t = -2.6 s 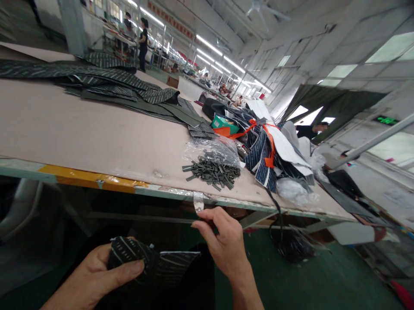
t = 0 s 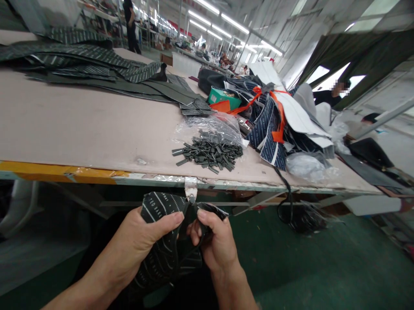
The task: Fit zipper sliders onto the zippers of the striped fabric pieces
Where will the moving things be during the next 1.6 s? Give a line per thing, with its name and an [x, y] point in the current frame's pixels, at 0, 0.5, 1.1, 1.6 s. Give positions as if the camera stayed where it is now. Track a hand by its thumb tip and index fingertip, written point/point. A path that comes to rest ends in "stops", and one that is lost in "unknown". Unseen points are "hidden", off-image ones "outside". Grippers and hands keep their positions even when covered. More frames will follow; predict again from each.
dark striped fabric piece with zipper: [178, 232] [178, 229] [180, 226] [184, 219]
left hand: [188, 213]/[183, 224] [190, 211]/[185, 221] [192, 210]/[188, 221] [193, 198]/[188, 207]
right hand: [199, 212]/[199, 225] [198, 209]/[199, 225] [198, 204]/[199, 223] [197, 197]/[196, 208]

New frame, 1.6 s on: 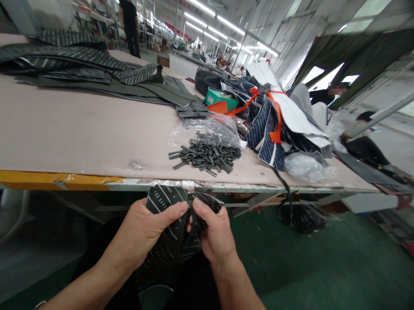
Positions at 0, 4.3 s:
left hand: [191, 203]/[186, 212] outside
right hand: [195, 202]/[194, 213] outside

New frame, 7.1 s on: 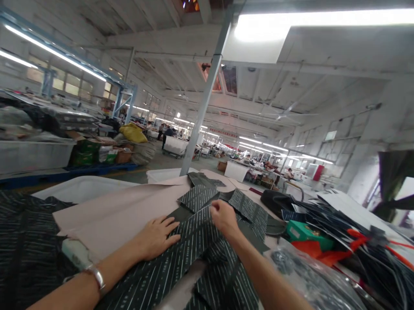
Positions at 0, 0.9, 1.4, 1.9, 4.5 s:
stack of long striped fabric panels: [169, 257] [187, 246] stops
stack of striped fabric panels with plain gray backs: [202, 182] [192, 187] [196, 185] [196, 186] [170, 206]
left hand: [177, 235]/[178, 223] [177, 239]/[181, 230] [175, 240]/[182, 231] [176, 243]/[181, 232] [169, 225]/[169, 218]
right hand: [211, 213]/[207, 214] [198, 192]/[201, 190] [192, 192]/[195, 190] [187, 191]/[189, 189] [155, 251]/[157, 249]

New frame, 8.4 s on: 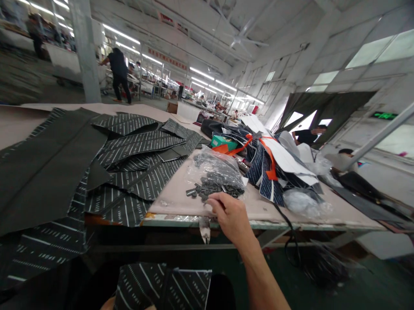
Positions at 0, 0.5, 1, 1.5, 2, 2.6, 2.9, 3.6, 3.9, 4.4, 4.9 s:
dark striped fabric piece with zipper: hidden hidden hidden [201, 308] [204, 300] [200, 275] [198, 272] [200, 270] [201, 269] [202, 266] [203, 262]
small dark zipper slider: [206, 203] [210, 245] [207, 236] [209, 238] stops
right hand: [210, 201]/[207, 203] [212, 252]/[208, 245] [208, 241]/[206, 230] [207, 296]/[204, 285] [218, 301]/[211, 297] [220, 259]/[219, 274] [217, 248]/[219, 264] [213, 245]/[216, 261] [213, 243]/[216, 258] [212, 239]/[215, 255] [215, 262]/[210, 256]

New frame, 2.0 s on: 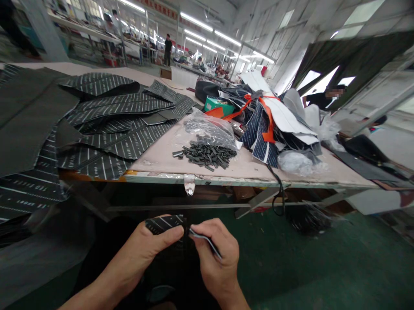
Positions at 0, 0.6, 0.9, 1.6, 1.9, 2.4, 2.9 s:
dark striped fabric piece with zipper: [183, 237] [177, 219] [178, 217] [180, 216] [181, 215] [182, 213] [186, 211]
left hand: [186, 226]/[184, 231] [184, 199]/[177, 220] [187, 199]/[182, 212] [188, 197]/[181, 215] [190, 195]/[184, 212] [191, 195]/[186, 209] [178, 219]/[178, 228]
right hand: [196, 237]/[188, 234] [199, 207]/[198, 219] [198, 199]/[200, 212] [195, 197]/[198, 210] [195, 196]/[198, 208] [194, 192]/[197, 206] [197, 210]/[194, 207]

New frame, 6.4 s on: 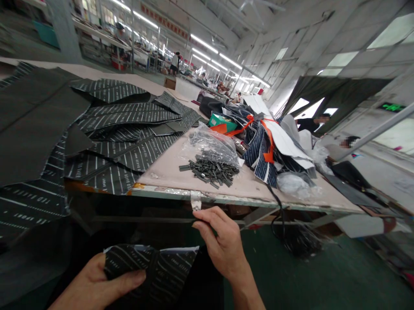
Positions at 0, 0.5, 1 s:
right hand: [197, 224]/[191, 218] [197, 219]/[190, 215] [202, 244]/[198, 223]

